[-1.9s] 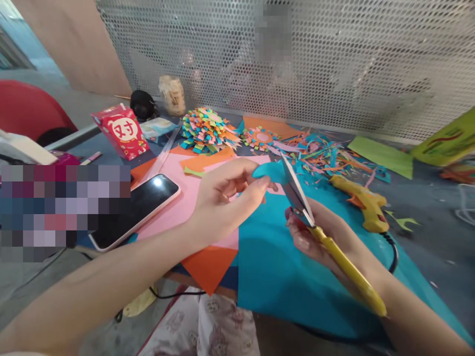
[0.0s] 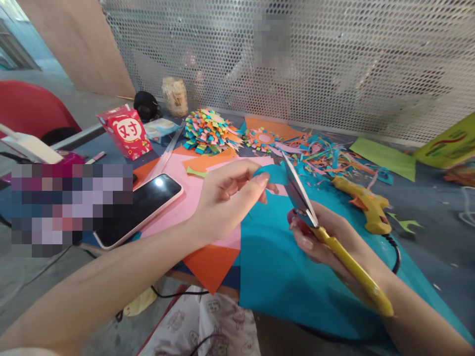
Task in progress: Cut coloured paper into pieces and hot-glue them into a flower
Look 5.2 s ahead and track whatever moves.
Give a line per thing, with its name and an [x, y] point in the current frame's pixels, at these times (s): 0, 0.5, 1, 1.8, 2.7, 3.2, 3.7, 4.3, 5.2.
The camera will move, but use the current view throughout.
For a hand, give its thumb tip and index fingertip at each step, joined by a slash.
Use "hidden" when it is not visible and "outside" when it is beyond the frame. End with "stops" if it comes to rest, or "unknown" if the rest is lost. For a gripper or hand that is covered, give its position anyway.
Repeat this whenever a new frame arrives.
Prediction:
left hand: [272, 174]/[268, 194] [278, 160]/[257, 186] [285, 154]/[259, 180] [278, 178]/[270, 193] [273, 174]/[266, 189] [271, 169]/[263, 186] [278, 176]/[267, 192] [279, 173]/[267, 188] [285, 157]/[260, 177]

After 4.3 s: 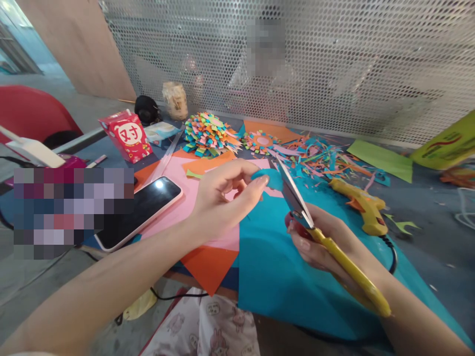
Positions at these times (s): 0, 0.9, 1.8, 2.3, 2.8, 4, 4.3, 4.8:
left hand: [274, 176]/[263, 190] [279, 162]/[257, 180] [281, 169]/[258, 184] [280, 180]/[264, 193] [277, 176]/[262, 189] [283, 170]/[258, 188] [283, 168]/[260, 181] [272, 160]/[256, 175]
right hand: [284, 241]/[292, 230] [284, 243]/[291, 235] [285, 237]/[299, 235] [285, 234]/[304, 236] [287, 234]/[304, 236] [286, 238]/[299, 235] [288, 239]/[301, 238] [288, 243]/[299, 240]

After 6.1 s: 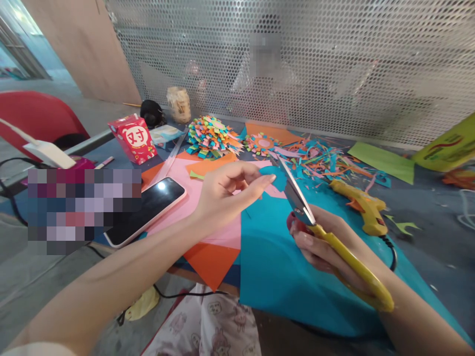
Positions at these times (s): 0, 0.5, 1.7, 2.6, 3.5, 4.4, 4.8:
small round blue paper piece: [275, 177] [270, 172] [266, 174] [270, 172] [277, 179] [274, 177] [271, 175]
left hand: [287, 177]/[264, 189] [278, 166]/[263, 180] [275, 161]/[256, 178] [280, 172]/[265, 184] [289, 179]/[266, 197] [271, 180]/[265, 191] [266, 174]/[262, 184]

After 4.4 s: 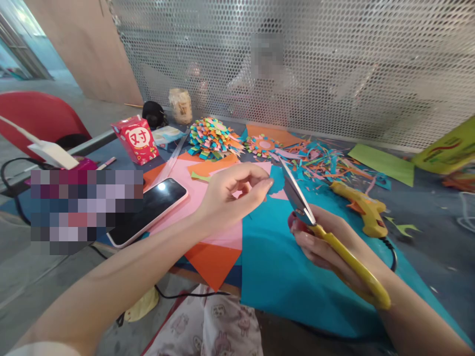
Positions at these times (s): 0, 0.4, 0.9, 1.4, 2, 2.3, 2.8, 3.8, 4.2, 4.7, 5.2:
small round blue paper piece: [276, 179] [273, 176] [272, 175] [278, 178] [279, 179] [276, 176] [278, 177] [266, 173] [267, 174] [283, 183] [283, 180]
left hand: [274, 182]/[268, 192] [269, 175]/[265, 186] [273, 168]/[263, 180] [277, 181]/[268, 191] [285, 183]/[270, 192] [271, 178]/[266, 186] [274, 180]/[265, 188] [263, 159]/[257, 171] [269, 161]/[258, 174] [293, 191]/[273, 200] [289, 185]/[270, 195]

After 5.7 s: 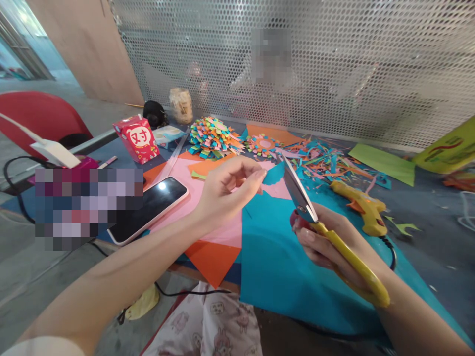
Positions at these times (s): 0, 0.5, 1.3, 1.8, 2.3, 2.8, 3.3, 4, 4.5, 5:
yellow-handled scissors: [321, 227] [321, 229] [316, 232] [320, 228] [318, 229] [312, 210] [300, 202] [299, 215] stops
small round blue paper piece: [274, 174] [276, 177] [262, 173] [276, 175] [283, 180] [280, 177] [269, 171] [273, 189] [281, 190] [280, 189]
left hand: [271, 173]/[262, 182] [276, 172]/[262, 184] [262, 156]/[253, 171] [278, 168]/[266, 179] [280, 185]/[271, 196] [277, 181]/[270, 192] [265, 176]/[262, 187] [277, 203]/[278, 184] [280, 201]/[277, 191] [288, 192]/[272, 196]
right hand: [291, 231]/[301, 232] [291, 232]/[301, 231] [289, 237]/[301, 237] [289, 231]/[299, 231] [290, 231]/[297, 232] [282, 209]/[309, 216] [295, 196]/[304, 197] [272, 191]/[287, 174] [281, 198]/[291, 175] [286, 199]/[292, 176]

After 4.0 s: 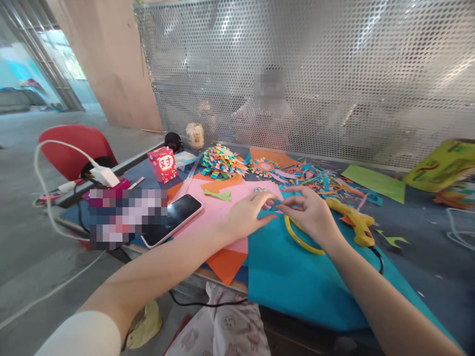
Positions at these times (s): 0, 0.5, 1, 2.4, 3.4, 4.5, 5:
small round blue paper piece: [272, 205] [278, 205] [277, 204] [279, 208] [271, 204] [256, 180] [264, 188]
left hand: [276, 216]/[277, 201] [278, 214]/[276, 206] [282, 206]/[271, 210] [284, 206]/[270, 214] [272, 205]/[264, 201] [266, 183]/[254, 194] [276, 190]/[255, 202]
right hand: [270, 205]/[283, 193] [277, 211]/[286, 193] [282, 212]/[287, 194] [283, 211]/[287, 195] [304, 230]/[304, 218] [278, 232]/[284, 221] [285, 240]/[277, 228]

